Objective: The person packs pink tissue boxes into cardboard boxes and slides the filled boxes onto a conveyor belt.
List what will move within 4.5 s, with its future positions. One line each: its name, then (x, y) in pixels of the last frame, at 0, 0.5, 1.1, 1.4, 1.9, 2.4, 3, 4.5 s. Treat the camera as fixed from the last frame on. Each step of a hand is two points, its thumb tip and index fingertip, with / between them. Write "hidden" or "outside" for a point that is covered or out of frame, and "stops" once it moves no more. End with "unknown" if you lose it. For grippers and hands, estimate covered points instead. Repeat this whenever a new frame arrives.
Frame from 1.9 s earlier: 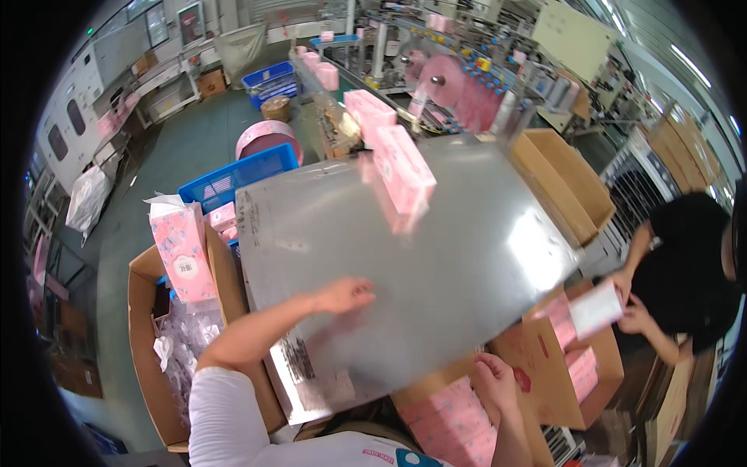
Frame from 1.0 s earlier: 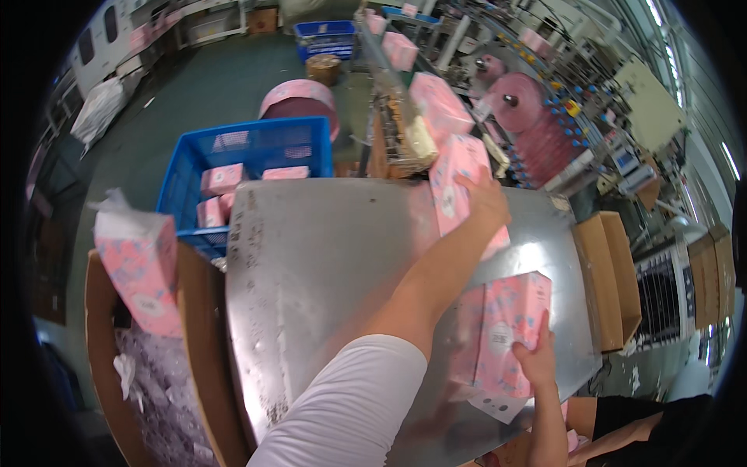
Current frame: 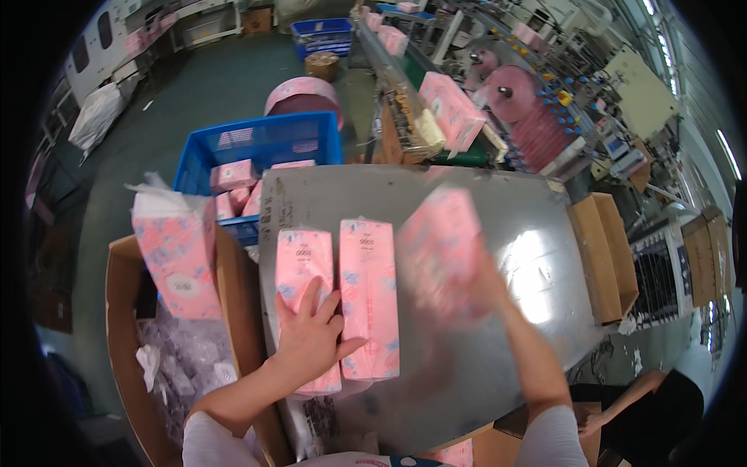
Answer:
pink tissue pack: (369, 299) (369, 299) (369, 299) (369, 299) (369, 299) (398, 348) (463, 417) outside
pink tissue pack: (307, 306) (316, 301) (318, 298) (317, 286) (308, 300) (356, 344) (475, 440) outside
pink tissue pack: (444, 249) (425, 312) (425, 312) (425, 312) (425, 312) (448, 357) (475, 438) outside
pink tissue pack: (451, 111) (482, 191) (469, 318) (469, 318) (469, 318) (493, 366) (490, 462) outside
pink tissue pack: (392, 41) (392, 41) (392, 41) (460, 122) (507, 262) (532, 388) outside outside
left hand: (360, 342)/(332, 328) (360, 345)/(331, 329) (356, 359)/(348, 309) (350, 358)/(347, 324) (292, 296)/(270, 255) (304, 294)/(312, 287) (394, 329)/(417, 323) outside/(484, 466)
right hand: (451, 281)/(475, 238) (483, 213)/(508, 185) (501, 232)/(518, 208) (470, 156)/(490, 132) (510, 310)/(520, 262) (527, 370)/(515, 358) outside outside

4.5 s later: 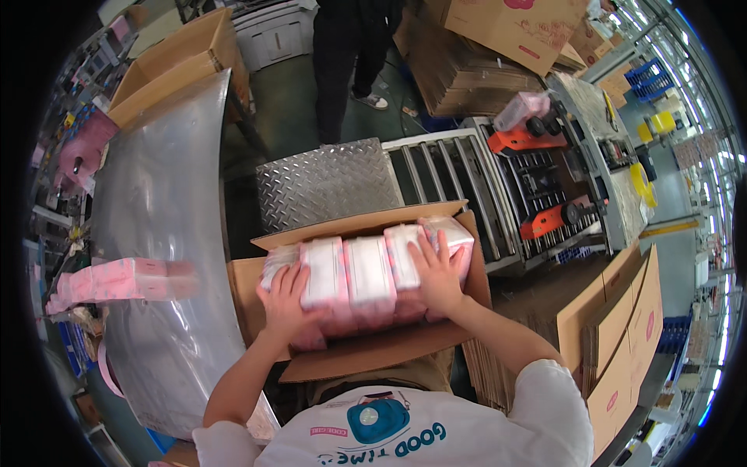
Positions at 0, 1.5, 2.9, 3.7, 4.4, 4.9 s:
pink tissue pack: (324, 280) (364, 279) hidden hidden hidden hidden
pink tissue pack: (369, 278) (398, 265) hidden hidden hidden hidden
pink tissue pack: (409, 266) (433, 256) hidden hidden hidden hidden
cardboard box: (362, 298) (405, 266) (498, 183) (559, 186) (559, 186) hidden
cardboard box: (624, 356) (624, 356) (624, 356) (618, 335) (617, 332) (584, 303)
pink tissue pack: hidden (110, 283) (110, 283) (110, 283) (169, 258) (156, 290)
left hand: (327, 311)/(306, 271) (304, 301)/(285, 290) (440, 190)/(415, 185) (525, 263)/(546, 224) (228, 236)/(223, 229) (205, 312)/(197, 303)
right hand: (401, 293)/(413, 245) (479, 251)/(490, 251) (507, 179)/(518, 160) (614, 281)/(620, 273) (587, 383)/(605, 371) unknown

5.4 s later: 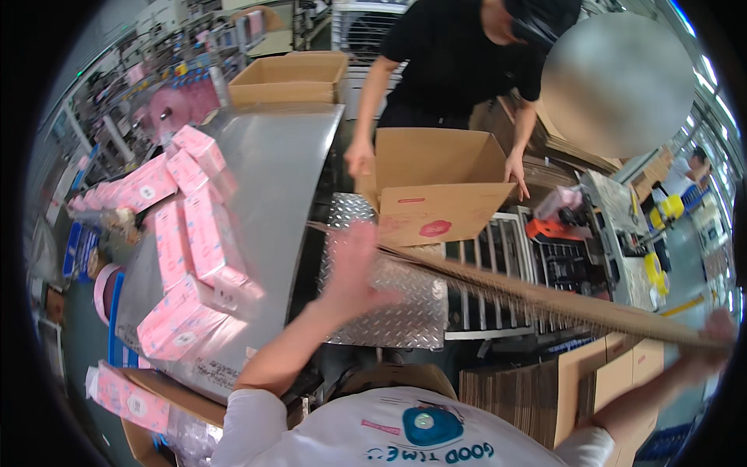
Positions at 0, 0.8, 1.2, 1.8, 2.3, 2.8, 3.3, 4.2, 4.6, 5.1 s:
cardboard box: (525, 292) (440, 308) (458, 287) (447, 287) (387, 292) (446, 261) (417, 272) (400, 293) stops
pink tissue pack: (181, 321) (181, 321) (181, 321) (181, 321) (181, 321) (181, 321) (181, 321) (158, 313) (152, 261) (152, 261)
pink tissue pack: (216, 239) (216, 239) (216, 239) (216, 239) (216, 239) (216, 239) (216, 239) (216, 239) (248, 285) (213, 267)
pink tissue pack: (173, 243) (173, 243) (173, 243) (173, 243) (173, 243) (173, 243) (173, 243) (173, 243) (173, 243) (143, 283)
pink tissue pack: hidden hidden hidden hidden hidden (176, 194) (176, 194) (176, 194) (176, 194) (233, 240)
left hand: (398, 295)/(373, 230) (383, 336)/(382, 323) (403, 356)/(384, 347) (423, 240)/(408, 214) (303, 268)/(289, 251) (383, 284)/(373, 272) (323, 291)/(315, 304) (199, 351)/(171, 310) (179, 257)/(162, 227) (170, 299)/(144, 292)

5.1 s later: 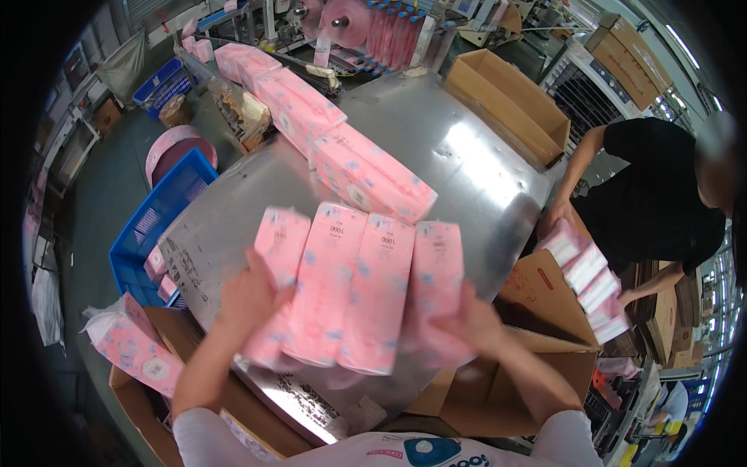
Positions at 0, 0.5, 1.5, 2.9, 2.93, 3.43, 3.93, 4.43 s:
pink tissue pack: (323, 284) (323, 284) (302, 385) (504, 385) (500, 386) (488, 407) hidden hidden
pink tissue pack: (378, 292) (378, 292) (365, 347) (490, 387) (487, 389) (472, 398) hidden hidden
pink tissue pack: (274, 280) (245, 323) (237, 387) (482, 378) (479, 379) (474, 401) hidden hidden
pink tissue pack: (437, 292) (402, 289) (437, 333) (508, 397) (506, 398) (490, 408) hidden hidden
pink tissue pack: (371, 175) (432, 237) (517, 353) (530, 402) (527, 403) (507, 415) hidden hidden
clear plastic handle tag: hidden hidden hidden hidden hidden hidden (213, 393) (218, 407)
left hand: (290, 293)/(247, 253) (252, 321)/(236, 289) (229, 361)/(234, 338) (474, 378)/(488, 350) (474, 377)/(484, 350) (437, 407)/(430, 384) (267, 402)/(230, 393) (229, 418)/(231, 419)
right hand: (435, 322)/(461, 287) (438, 229)/(453, 209) (469, 380)/(472, 351) (511, 380)/(525, 371) (509, 379)/(523, 371) (503, 400)/(508, 391) (499, 375)/(501, 367) (363, 457)/(343, 445)

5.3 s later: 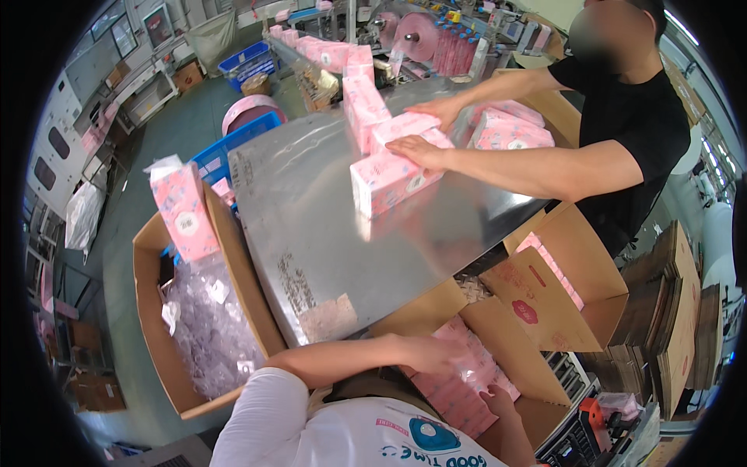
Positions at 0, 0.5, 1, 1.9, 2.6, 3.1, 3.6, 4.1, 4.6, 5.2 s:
pink tissue pack: (399, 175) (368, 147) (271, 178) (271, 153) (251, 169) (245, 174) (277, 200) (297, 192) (448, 340) (447, 339)
pink tissue pack: (364, 111) (364, 111) (364, 111) (364, 111) (308, 177) (272, 175) (317, 197) (340, 217) (464, 372) (459, 366)
pink tissue pack: (358, 64) (358, 64) (358, 64) (356, 144) (358, 177) (358, 177) (357, 195) (387, 243) (484, 401) (475, 390)
pink tissue pack: hidden (305, 33) (305, 33) (305, 33) (370, 133) (365, 169) (384, 173) (438, 247) (506, 424) (489, 412)
pink tissue pack: hidden (278, 30) (278, 30) (278, 30) (278, 30) (332, 76) (384, 124) (476, 234) (533, 442) (506, 429)
left hand: (445, 371)/(463, 349) (380, 149)/(361, 121) (274, 192)/(254, 163) (302, 176)/(287, 156) (290, 178)/(288, 180) (250, 157)/(241, 141) (273, 189)/(277, 201) (294, 199)/(302, 199) (423, 363)/(432, 358) (476, 360)/(493, 338)
right hand: (479, 392)/(488, 384) (413, 301)/(416, 284) (358, 149)/(357, 126) (353, 156)/(370, 127) (382, 165)/(403, 131) (364, 107)/(369, 80) (423, 163)/(434, 162) (487, 257)/(477, 265) (490, 462)/(495, 454) (501, 386)/(522, 383)

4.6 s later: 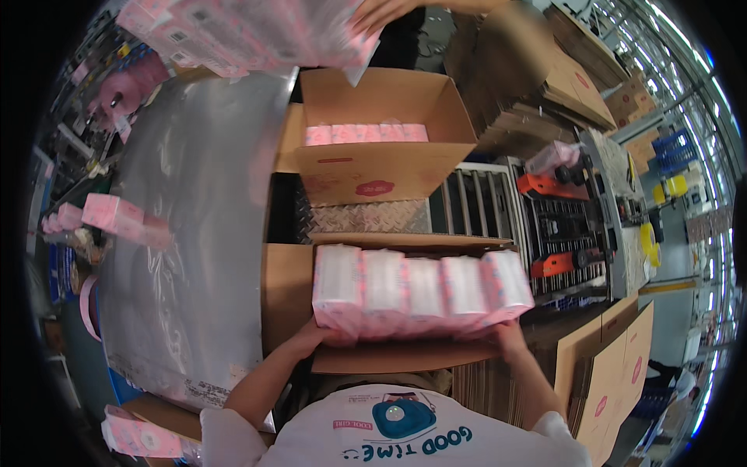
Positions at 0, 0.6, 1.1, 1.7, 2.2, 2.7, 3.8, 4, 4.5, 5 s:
cardboard box: (391, 309) (391, 309) (431, 273) (484, 248) (524, 222) (575, 221) (575, 221) (575, 221) hidden hidden
pink tissue pack: (424, 295) (409, 292) (421, 279) (421, 279) hidden hidden hidden hidden hidden hidden
pink tissue pack: (465, 292) (443, 293) (454, 274) (454, 274) hidden hidden hidden hidden hidden hidden
pink tissue pack: (505, 286) (473, 291) (484, 270) hidden hidden hidden hidden hidden hidden hidden
pink tissue pack: (113, 215) (113, 215) (113, 215) (113, 215) (113, 215) (113, 215) (176, 201) (186, 208) stops
cardboard box: (613, 379) (613, 379) (613, 379) (613, 379) (613, 379) (613, 379) (581, 279) (521, 268) (474, 264) (411, 269)
left hand: (336, 333)/(340, 319) (376, 276)/(369, 245) (294, 299)/(279, 286) (430, 193)/(417, 185) (437, 239)/(416, 223) (475, 250)/(465, 240) (216, 232)/(202, 215) (297, 261)/(289, 235) (365, 270)/(348, 250) (376, 322)/(367, 314)
right hand: (495, 327)/(491, 315) (423, 269)/(442, 243) (524, 264)/(529, 268) (528, 274)/(541, 261) (517, 231)/(531, 209) (558, 277)/(558, 259) unknown

